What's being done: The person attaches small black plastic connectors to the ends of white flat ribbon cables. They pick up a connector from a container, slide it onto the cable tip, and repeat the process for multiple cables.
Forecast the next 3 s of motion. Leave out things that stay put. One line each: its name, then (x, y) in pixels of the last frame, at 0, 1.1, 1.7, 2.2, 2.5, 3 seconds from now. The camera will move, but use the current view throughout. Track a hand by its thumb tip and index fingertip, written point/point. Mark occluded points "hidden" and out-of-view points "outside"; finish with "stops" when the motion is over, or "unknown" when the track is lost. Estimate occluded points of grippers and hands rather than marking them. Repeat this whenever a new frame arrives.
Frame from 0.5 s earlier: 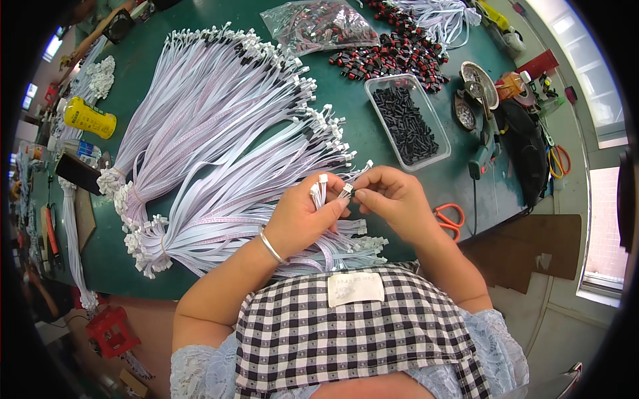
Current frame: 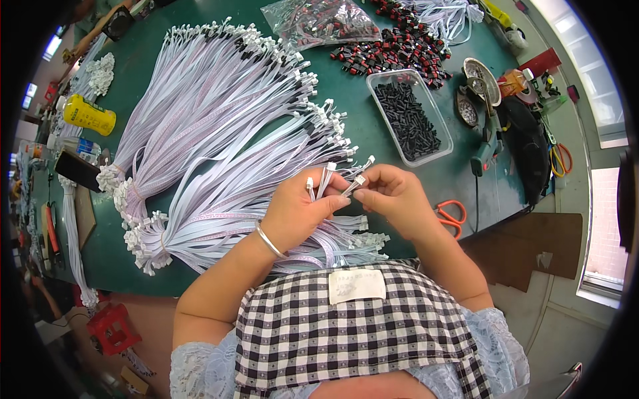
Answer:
white ribbon cable: (352, 187) (353, 148) hidden hidden hidden hidden
white ribbon cable: (326, 179) (337, 159) (352, 174) (355, 186) (353, 181) (357, 178)
white ribbon cable: (312, 191) (320, 172) (320, 184) stops
small black plastic connector: hidden hidden hidden (403, 146) (363, 184) (357, 185)
left hand: (346, 200)/(342, 190) (341, 176)/(333, 174) (344, 187)/(350, 175) (350, 191)/(350, 187) stops
right hand: (356, 195)/(356, 186) (386, 184)/(387, 163) (408, 126)/(409, 122) (402, 152)/(400, 153) (368, 190)/(368, 179) (365, 188)/(362, 182)

